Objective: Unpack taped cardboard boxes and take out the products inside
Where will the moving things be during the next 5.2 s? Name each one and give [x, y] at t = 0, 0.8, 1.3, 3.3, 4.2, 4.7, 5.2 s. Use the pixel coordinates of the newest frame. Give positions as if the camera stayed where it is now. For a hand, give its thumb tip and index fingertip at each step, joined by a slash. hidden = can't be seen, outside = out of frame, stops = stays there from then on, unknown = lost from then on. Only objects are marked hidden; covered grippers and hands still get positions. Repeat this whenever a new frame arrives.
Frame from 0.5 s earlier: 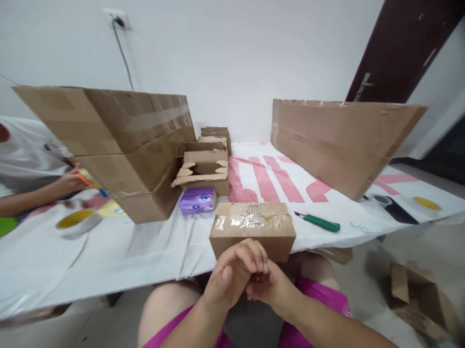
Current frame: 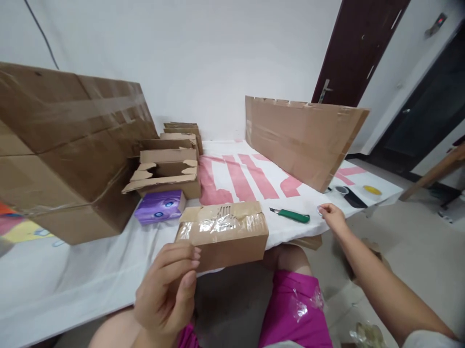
small taped cardboard box: [222, 235] [222, 235] [222, 235] [231, 233] [214, 237] [209, 239] [205, 246]
green utility knife: [291, 215] [291, 215] [291, 215] [291, 215] [289, 216] [270, 187] [210, 216]
right hand: [315, 205]/[317, 210] [321, 210]/[322, 211] [320, 211]/[322, 213] [267, 242]/[266, 241] [281, 219]/[280, 212] [272, 195]/[267, 187] [225, 214]/[209, 212]

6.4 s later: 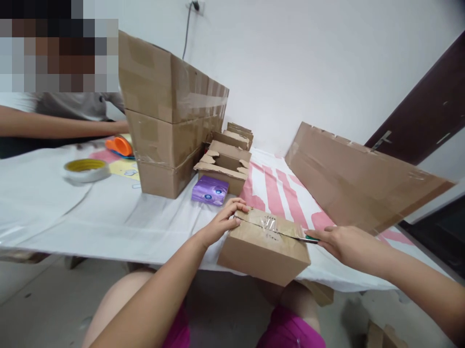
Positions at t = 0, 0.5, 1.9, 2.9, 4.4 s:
green utility knife: [311, 239] [314, 237] [289, 231] [286, 233] [325, 249]
left hand: [241, 221]/[248, 212] [243, 222]/[247, 203] [251, 213]/[247, 209] [251, 211]/[246, 208] [252, 219]/[252, 213]
right hand: [321, 241]/[305, 235] [321, 240]/[309, 230] [299, 238]/[286, 226] [298, 240]/[286, 227] [327, 250]/[323, 243]

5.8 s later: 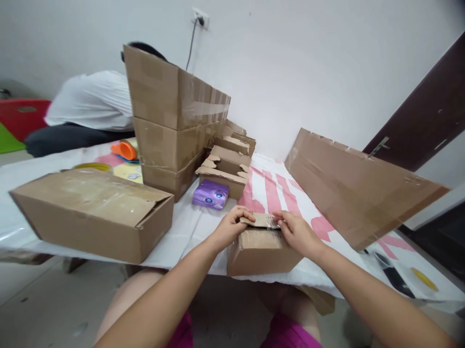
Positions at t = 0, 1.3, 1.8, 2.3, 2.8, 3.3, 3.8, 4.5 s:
left hand: [246, 226]/[253, 221] [249, 224]/[254, 221] [247, 225]/[253, 222] [251, 221]/[252, 215] [245, 209]/[234, 214] [245, 212]/[246, 204] [238, 208]/[241, 206] [233, 245]/[231, 232]
right hand: [280, 219]/[271, 214] [272, 223]/[271, 228] [286, 223]/[286, 226] [313, 235]/[304, 233] [291, 235]/[290, 231] [292, 227]/[295, 229] [289, 278]/[301, 270] [283, 265]/[289, 269]

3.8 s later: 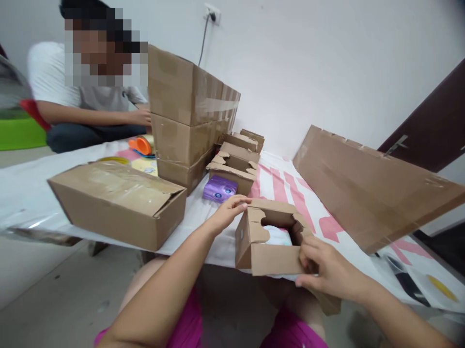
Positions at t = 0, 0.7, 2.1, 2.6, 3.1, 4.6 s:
small taped cardboard box: [272, 240] [273, 233] [285, 236] [285, 236] [276, 236] [257, 217]
pack of wet wipes: [277, 237] [277, 237] [277, 237] [277, 237] [277, 237] [312, 201]
left hand: [247, 203]/[249, 201] [242, 239]/[240, 226] [265, 239]/[265, 241] [269, 233]/[267, 232] [267, 261]/[267, 230] [242, 233]/[240, 188]
right hand: [296, 275]/[310, 267] [290, 261]/[297, 265] [346, 239]/[344, 243] unknown

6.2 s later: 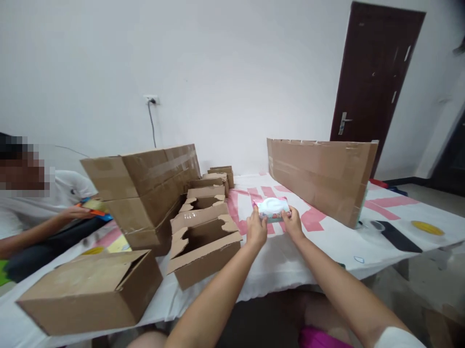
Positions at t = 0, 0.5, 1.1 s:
pack of wet wipes: [273, 209] [236, 270] [213, 265]
left hand: [265, 219]/[257, 206] [231, 298]/[212, 276] [203, 279]/[194, 256]
right hand: [284, 210]/[285, 206] [252, 274]/[253, 258] [238, 297]/[232, 274]

